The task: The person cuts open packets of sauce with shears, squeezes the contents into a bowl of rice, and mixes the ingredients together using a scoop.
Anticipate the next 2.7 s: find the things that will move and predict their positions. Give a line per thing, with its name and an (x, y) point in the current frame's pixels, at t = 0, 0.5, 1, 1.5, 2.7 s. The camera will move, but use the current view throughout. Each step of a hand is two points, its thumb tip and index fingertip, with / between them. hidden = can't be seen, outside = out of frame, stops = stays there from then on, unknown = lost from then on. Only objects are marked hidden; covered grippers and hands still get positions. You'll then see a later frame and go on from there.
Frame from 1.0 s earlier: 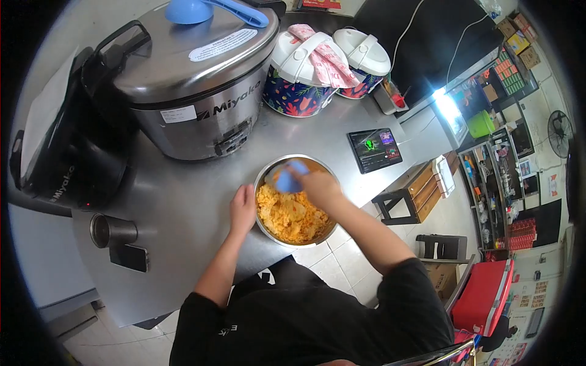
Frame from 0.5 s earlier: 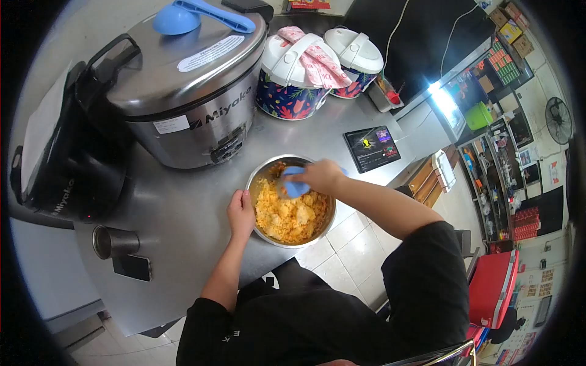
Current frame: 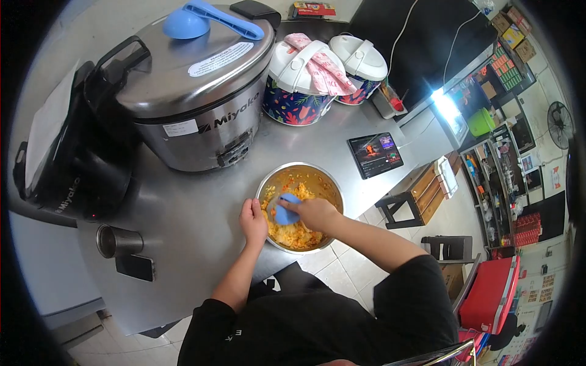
blue plastic rice scoop: (287, 210) (293, 218) (286, 223) (284, 212) (306, 186)
right hand: (307, 212)/(284, 201) (310, 225)/(288, 208) (306, 230)/(287, 214) (305, 213)/(282, 200) (321, 192)/(306, 178)

